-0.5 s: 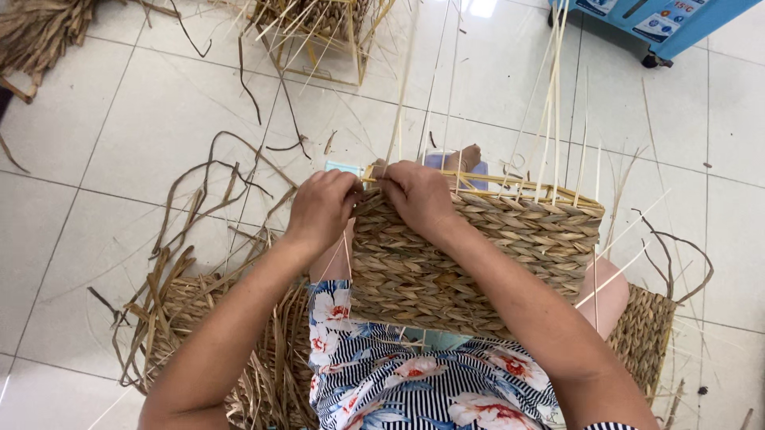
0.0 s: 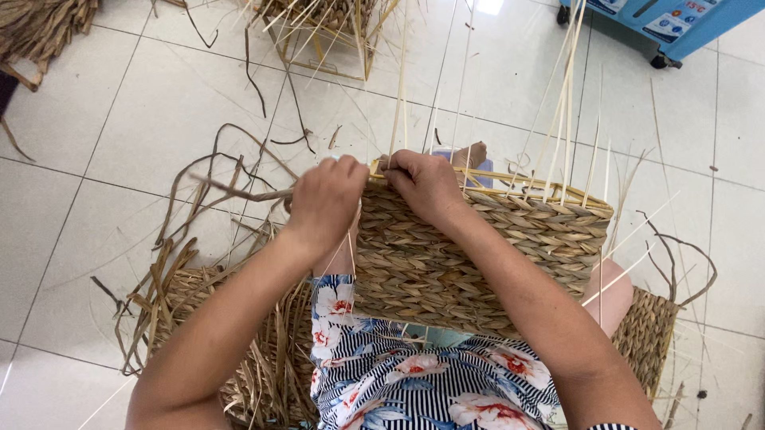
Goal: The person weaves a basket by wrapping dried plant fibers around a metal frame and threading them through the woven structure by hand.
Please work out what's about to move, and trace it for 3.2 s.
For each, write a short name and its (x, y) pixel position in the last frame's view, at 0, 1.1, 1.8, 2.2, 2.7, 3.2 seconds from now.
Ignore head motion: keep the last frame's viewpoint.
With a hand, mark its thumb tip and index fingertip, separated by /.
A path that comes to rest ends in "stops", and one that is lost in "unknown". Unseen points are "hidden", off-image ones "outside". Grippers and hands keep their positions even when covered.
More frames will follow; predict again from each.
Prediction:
dried plant fiber strand: (265, 196) (344, 152) (335, 153) (357, 135) (330, 162) (309, 195)
left hand: (351, 184)/(352, 176) (357, 173)/(358, 172) (361, 178)/(364, 175) (369, 183)/(365, 175) (370, 189)/(376, 184) (365, 185)/(369, 176)
right hand: (386, 173)/(389, 170) (375, 181)/(380, 174) (373, 179)/(381, 175) (375, 183)/(378, 170) (370, 180)/(369, 178) (378, 187)/(375, 176)

